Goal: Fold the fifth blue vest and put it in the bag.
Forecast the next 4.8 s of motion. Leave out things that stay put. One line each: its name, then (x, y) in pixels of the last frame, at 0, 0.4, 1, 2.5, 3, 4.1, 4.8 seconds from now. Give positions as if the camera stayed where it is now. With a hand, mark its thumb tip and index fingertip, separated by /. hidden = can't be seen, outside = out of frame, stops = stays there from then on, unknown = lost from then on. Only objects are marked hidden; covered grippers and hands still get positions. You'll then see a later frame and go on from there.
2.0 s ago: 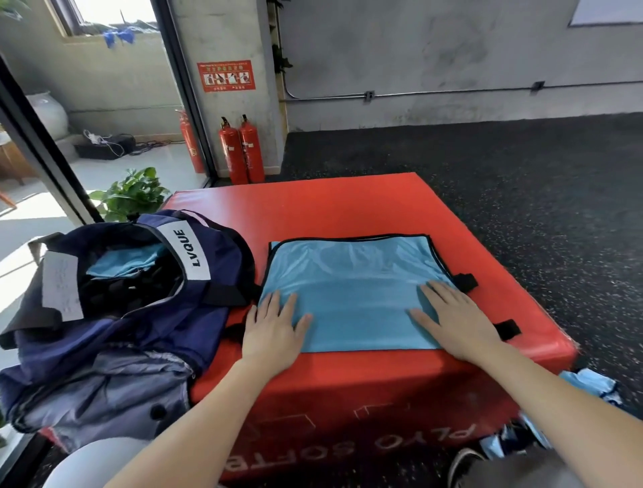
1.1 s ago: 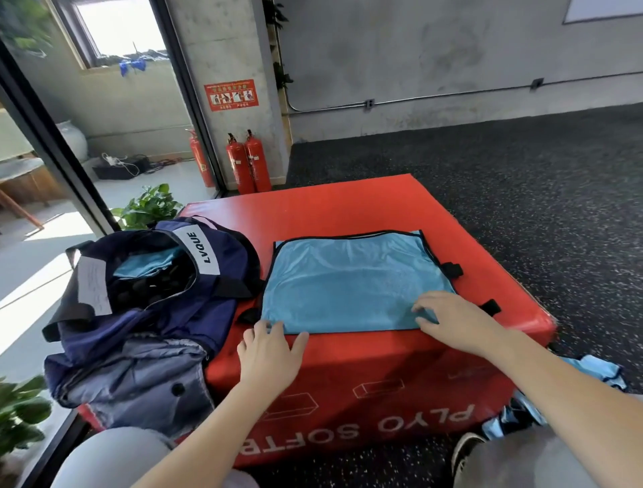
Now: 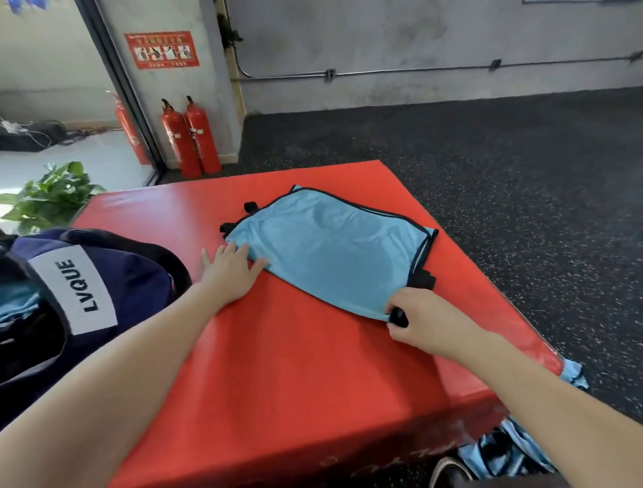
light blue vest with black trim: (332, 252) (331, 268) (291, 322) (299, 371) (307, 401) (284, 369) (289, 366)
left hand: (264, 259)/(248, 257) (235, 335)/(232, 308) (186, 409)/(192, 384) (192, 453)/(183, 464) (187, 365)/(181, 381) (210, 315)/(197, 302) (223, 313)/(228, 310)
right hand: (391, 323)/(389, 317) (347, 349)/(350, 347) (232, 407)/(244, 402) (415, 401)/(417, 416) (388, 318)/(385, 335) (283, 317)/(278, 319) (292, 305)/(279, 290)

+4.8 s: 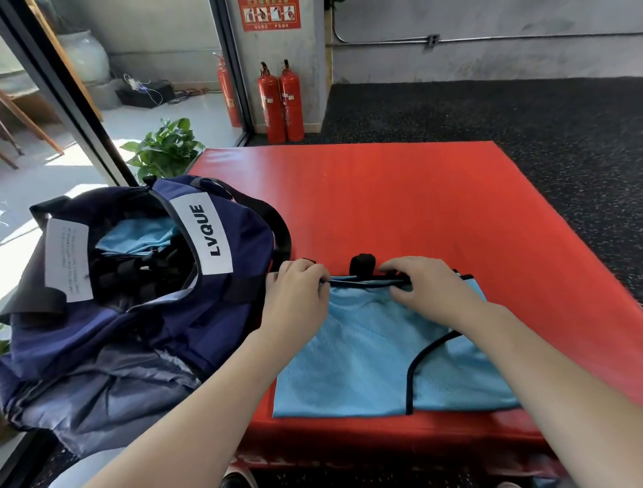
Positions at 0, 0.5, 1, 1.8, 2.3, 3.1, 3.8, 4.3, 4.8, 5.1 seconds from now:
light blue vest with black trim: (380, 347) (399, 344) (390, 341) (405, 328) (396, 339) (426, 367) (427, 357) (421, 343) (419, 322) (413, 319)
left hand: (322, 281)/(327, 278) (331, 273)/(327, 278) (429, 283)/(420, 262) (381, 371)/(396, 359) (346, 432)/(358, 407) (361, 370)/(367, 364) (363, 319)/(373, 310) (364, 300)/(365, 287) (373, 316)/(347, 282) (357, 320)/(356, 286)
right hand: (390, 286)/(377, 268) (417, 280)/(415, 283) (439, 334)/(452, 334) (470, 368)/(454, 343) (457, 448)/(438, 390) (500, 395)/(515, 391) (466, 339)/(483, 348) (459, 308)/(482, 323) (452, 276)/(477, 295) (439, 277)/(460, 295)

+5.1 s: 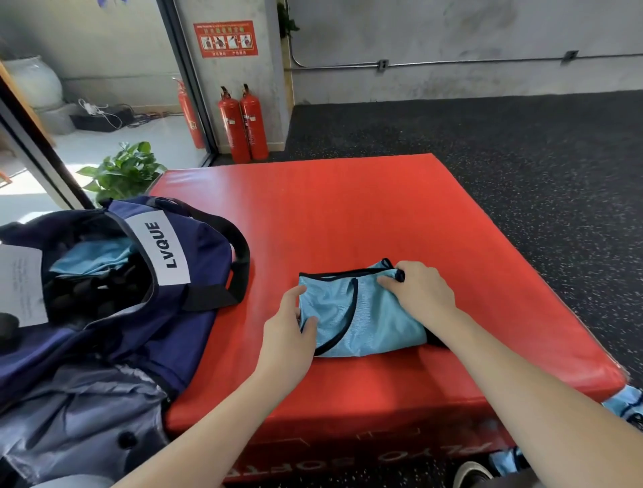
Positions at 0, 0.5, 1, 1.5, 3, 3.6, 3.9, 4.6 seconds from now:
light blue vest with black trim: (360, 312) (366, 317) (375, 314) (365, 332) (374, 335) (374, 333) (376, 339) (379, 344)
left hand: (310, 317)/(307, 287) (341, 302)/(353, 287) (377, 307)/(375, 282) (368, 303)/(342, 300) (327, 382)/(333, 373) (347, 386)/(334, 370) (341, 373)/(343, 369) (339, 318)/(332, 328)
right hand: (381, 273)/(399, 287) (376, 274)/(397, 290) (402, 278)/(432, 308) (413, 299)/(426, 305) (412, 411)/(406, 384) (419, 385)/(422, 391) (432, 371)/(442, 380) (412, 315)/(412, 318)

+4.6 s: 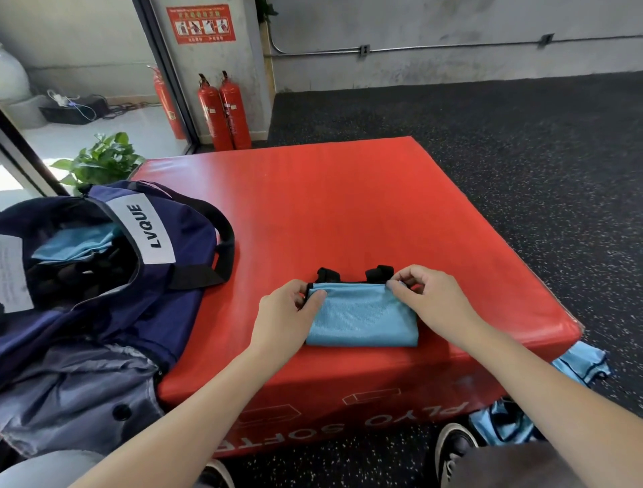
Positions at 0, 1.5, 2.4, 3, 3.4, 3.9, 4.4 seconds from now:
light blue vest with black trim: (360, 312) (335, 306) (179, 298) outside outside (28, 230) (1, 242)
left hand: (321, 290)/(316, 300) (320, 294)/(325, 280) (212, 305)/(199, 263) outside (10, 258)/outside (59, 236)/(56, 231) (38, 245)/(19, 239)
right hand: (390, 284)/(390, 287) (359, 311)/(358, 301) (277, 273)/(294, 266) (48, 256)/(45, 236) (61, 232)/(70, 216) (99, 229)/(116, 220) (73, 250)/(96, 226)

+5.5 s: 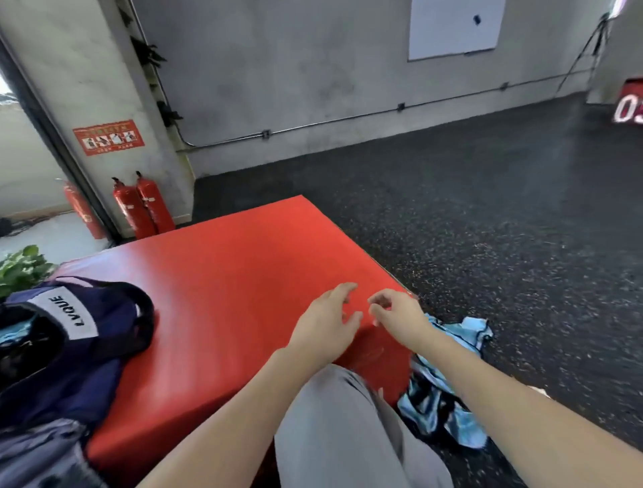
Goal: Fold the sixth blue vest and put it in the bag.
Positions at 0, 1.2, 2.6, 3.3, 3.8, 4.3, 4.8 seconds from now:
light blue vest with black trim: (449, 372) (446, 343) (511, 295) (373, 152) (237, 110) (146, 152) (158, 93)
left hand: (359, 312)/(358, 283) (439, 385)/(433, 372) (464, 226)/(451, 196) outside outside outside outside
right hand: (374, 312)/(369, 310) (445, 377)/(451, 377) (469, 194)/(471, 204) outside outside outside outside

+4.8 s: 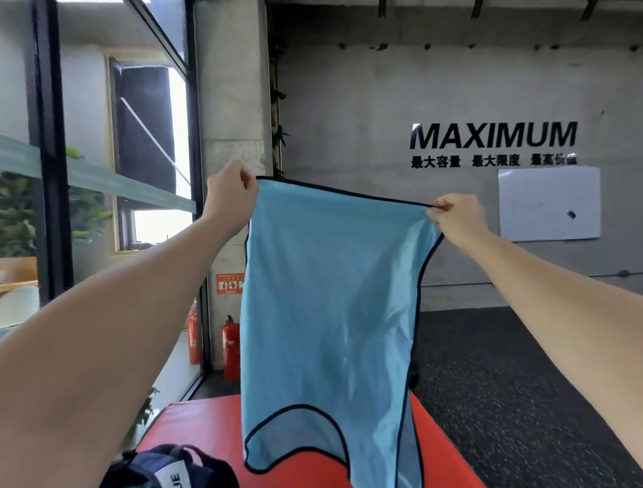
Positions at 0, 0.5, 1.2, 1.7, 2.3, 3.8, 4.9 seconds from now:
light blue vest with black trim: (332, 322) (351, 465) outside outside outside outside outside
left hand: (245, 178)/(248, 185) (245, 411)/(241, 414) outside outside/(296, 476) (290, 444)/(293, 450) (296, 477)/(298, 467) (286, 457)/(289, 456)
right hand: (431, 211)/(429, 207) (433, 407)/(429, 405) outside (397, 462)/(394, 465) (412, 438)/(408, 439) (398, 480)/(400, 470) (413, 457)/(408, 458)

